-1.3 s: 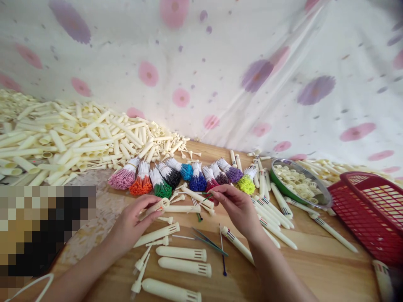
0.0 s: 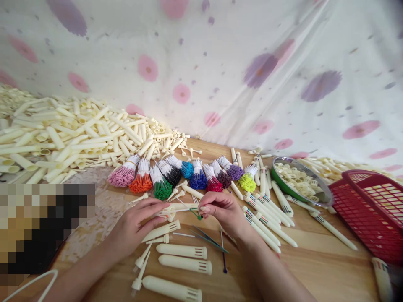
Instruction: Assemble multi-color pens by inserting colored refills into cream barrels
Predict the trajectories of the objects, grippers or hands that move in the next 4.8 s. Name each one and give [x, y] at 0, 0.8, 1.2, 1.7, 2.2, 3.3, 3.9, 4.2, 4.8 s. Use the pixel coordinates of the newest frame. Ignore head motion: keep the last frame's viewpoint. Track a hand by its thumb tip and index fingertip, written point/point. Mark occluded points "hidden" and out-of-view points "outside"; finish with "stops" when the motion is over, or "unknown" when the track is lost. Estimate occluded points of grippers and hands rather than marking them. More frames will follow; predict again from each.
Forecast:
cream slotted pen barrel: [157, 213] [158, 215] [161, 217] [163, 218] [160, 218] [164, 222] [158, 214] [157, 209] [158, 210]
green pen refill: [183, 209] [182, 211] [175, 215] hidden hidden hidden hidden hidden hidden
left hand: [163, 216]/[170, 206] [163, 217]/[172, 206] [166, 221]/[174, 209] [170, 222]/[175, 210] [168, 221]/[174, 210] [169, 221]/[177, 212] [165, 214]/[169, 205] [163, 209]/[161, 203] [164, 211]/[162, 207]
right hand: [200, 209]/[200, 209] [200, 210]/[199, 210] [181, 216]/[179, 212] [183, 216]/[182, 216] [185, 216]/[176, 215] [179, 222]/[176, 226] [179, 215]/[173, 209] [178, 179]/[178, 173] [177, 170]/[173, 169]

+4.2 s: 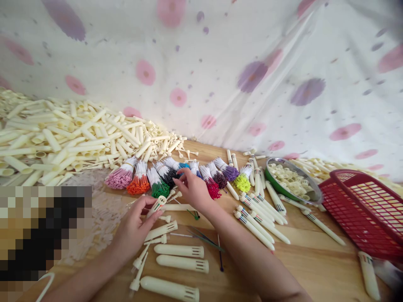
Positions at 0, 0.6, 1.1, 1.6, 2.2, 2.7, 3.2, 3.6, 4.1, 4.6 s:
cream slotted pen barrel: [154, 210] [156, 211] [155, 210] [154, 207] [153, 207] [160, 213] [164, 221] stops
black pen refill: hidden hidden hidden [174, 172] [184, 171] [190, 207] [179, 219] hidden hidden hidden
left hand: [161, 210]/[159, 205] [162, 211]/[160, 208] [161, 210]/[160, 207] [160, 207]/[158, 203] [159, 208]/[157, 202] [163, 214]/[169, 204] [171, 224]/[179, 213] [163, 217]/[171, 209] [167, 221]/[174, 212] [167, 220]/[176, 210]
right hand: [175, 180]/[176, 174] [174, 172]/[171, 170] [175, 170]/[171, 173] [182, 176]/[183, 176] [195, 176]/[196, 181] [207, 205]/[206, 210] [186, 218]/[185, 220] [183, 216]/[181, 220] [179, 220]/[175, 222] [181, 219]/[174, 223]

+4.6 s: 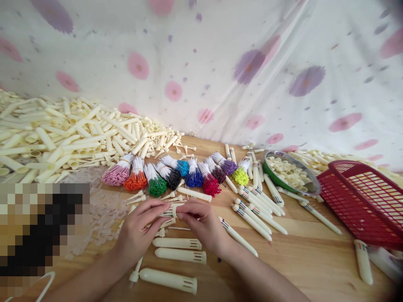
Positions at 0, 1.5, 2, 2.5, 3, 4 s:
left hand: [164, 214]/[172, 204] [167, 218]/[175, 210] [164, 216]/[173, 208] [166, 216]/[173, 208] [165, 210]/[165, 202] [163, 209]/[163, 201]
right hand: [177, 213]/[171, 217] [178, 218]/[178, 219] [179, 218]/[176, 216] [172, 218]/[173, 219] [185, 173]/[184, 167] [185, 166]/[184, 168]

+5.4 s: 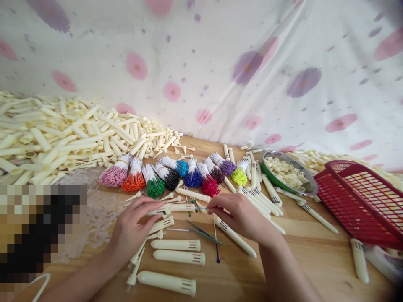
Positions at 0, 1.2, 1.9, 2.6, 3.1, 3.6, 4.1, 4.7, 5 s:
cream slotted pen barrel: [155, 211] [160, 215] [161, 211] [165, 215] [163, 214] [157, 205] stops
light blue pen refill: [191, 208] [176, 215] hidden hidden hidden hidden hidden hidden hidden
left hand: [159, 212]/[164, 205] [164, 216]/[169, 205] [158, 212]/[163, 200] [159, 217]/[172, 205] [157, 216]/[168, 203] [155, 208]/[155, 192] [158, 211]/[156, 197] stops
right hand: [214, 207]/[211, 213] [179, 215]/[175, 218] [181, 213]/[174, 210] [181, 216]/[178, 216] [184, 219]/[179, 214] [187, 202]/[184, 204] [191, 179]/[190, 174] [203, 176]/[202, 180] [197, 179]/[195, 185]

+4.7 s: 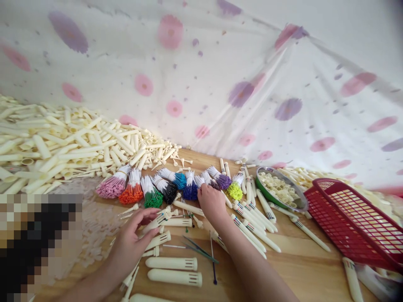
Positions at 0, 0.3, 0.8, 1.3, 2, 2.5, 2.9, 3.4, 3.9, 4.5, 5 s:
cream slotted pen barrel: [157, 221] [156, 220] [155, 220] [162, 225] [164, 225] [163, 225] [161, 222] [161, 224] stops
dark blue pen refill: hidden [188, 190] [192, 216] [189, 221] [186, 224] [179, 224] [178, 221] [177, 222] hidden hidden hidden
left hand: [157, 225]/[158, 212] [156, 224]/[156, 211] [151, 223]/[154, 204] [157, 228]/[161, 203] [160, 230]/[165, 206] [159, 229]/[162, 205] [156, 228]/[158, 204] [157, 227]/[159, 205] stops
right hand: [200, 190]/[199, 193] [195, 192]/[193, 198] [211, 214]/[210, 220] [205, 219]/[206, 229] [204, 223]/[207, 235] [183, 223]/[177, 225] [185, 218]/[175, 227] [179, 224]/[174, 224] [180, 226]/[173, 224] [178, 226]/[174, 232] [186, 229]/[179, 226]

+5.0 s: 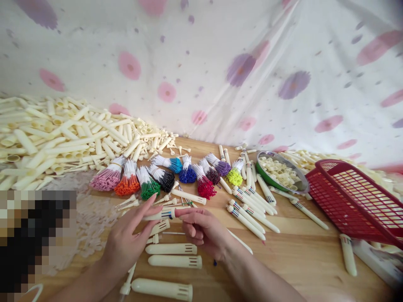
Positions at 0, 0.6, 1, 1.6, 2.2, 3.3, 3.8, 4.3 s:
cream slotted pen barrel: [158, 216] [156, 211] [155, 212] [156, 212] [155, 218] [158, 219] [162, 223] [163, 225]
red pen refill: hidden hidden [204, 179] [213, 182] [190, 210] [178, 216] stops
left hand: [155, 217]/[157, 195] [152, 214]/[152, 196] [152, 215]/[152, 197] [152, 215]/[153, 197] [151, 217]/[153, 201] [151, 219]/[159, 205] [156, 222]/[167, 208] [164, 226]/[171, 215]
right hand: [182, 218]/[175, 215] [205, 186]/[212, 191] [206, 182]/[209, 191] [220, 184]/[218, 194] [204, 201]/[212, 217] [191, 209]/[198, 225] [179, 214]/[185, 232] [189, 216]/[184, 214]

